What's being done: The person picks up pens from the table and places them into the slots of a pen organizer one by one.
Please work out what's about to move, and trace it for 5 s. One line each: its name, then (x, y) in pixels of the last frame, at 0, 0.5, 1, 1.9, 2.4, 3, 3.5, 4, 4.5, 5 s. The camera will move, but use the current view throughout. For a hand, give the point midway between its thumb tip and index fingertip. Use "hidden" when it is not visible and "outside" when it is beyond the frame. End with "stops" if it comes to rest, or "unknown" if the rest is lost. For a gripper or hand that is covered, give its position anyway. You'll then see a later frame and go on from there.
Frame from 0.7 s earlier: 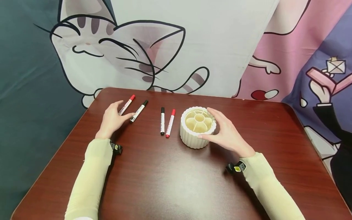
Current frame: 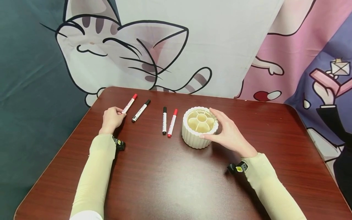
red-capped white marker: (129, 105) (127, 94) (138, 91) (179, 99) (188, 108) (191, 113) (195, 107) stops
left hand: (122, 113) (116, 100) (124, 90) (168, 89) (186, 98) (191, 107) (178, 104) (149, 102) (137, 109) (135, 115)

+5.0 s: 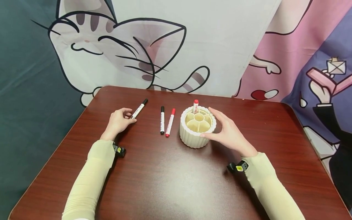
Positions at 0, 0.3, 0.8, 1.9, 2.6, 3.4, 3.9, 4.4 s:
black-capped white marker: (139, 109) (139, 109) (138, 107) (150, 98) (158, 103) (172, 103) (177, 109) (183, 112)
left hand: (132, 115) (132, 117) (130, 113) (139, 100) (148, 97) (160, 97) (169, 101) (180, 104)

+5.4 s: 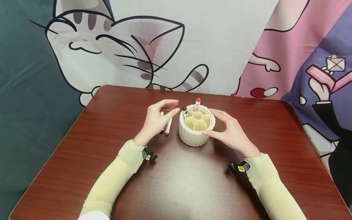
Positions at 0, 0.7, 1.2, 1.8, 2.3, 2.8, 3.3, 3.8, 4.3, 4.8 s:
black-capped white marker: (161, 120) (161, 120) (162, 119) (161, 118) (161, 116) (155, 104) (150, 90) (152, 90) (155, 95) (167, 104)
left hand: (178, 106) (162, 114) (161, 121) (159, 124) (156, 123) (149, 110) (142, 96) (141, 91) (144, 91) (159, 96)
right hand: (207, 121) (209, 129) (210, 130) (208, 121) (205, 120) stops

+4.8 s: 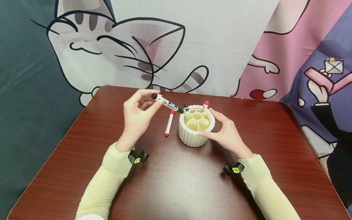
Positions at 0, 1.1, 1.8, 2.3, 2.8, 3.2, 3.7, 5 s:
black-capped white marker: (168, 104) (182, 113) (185, 113) (189, 107) stops
red-capped white marker: (169, 123) (169, 123) (169, 123) (169, 123) (169, 123) (172, 122) (173, 117) (174, 111)
left hand: (160, 96) (184, 107) (184, 109) (167, 108) (166, 119) (170, 127) (165, 123) (165, 103)

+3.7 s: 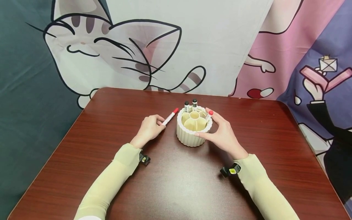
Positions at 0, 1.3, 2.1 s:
red-capped white marker: (170, 117) (171, 112) (183, 117)
left hand: (163, 123) (162, 104) (181, 109)

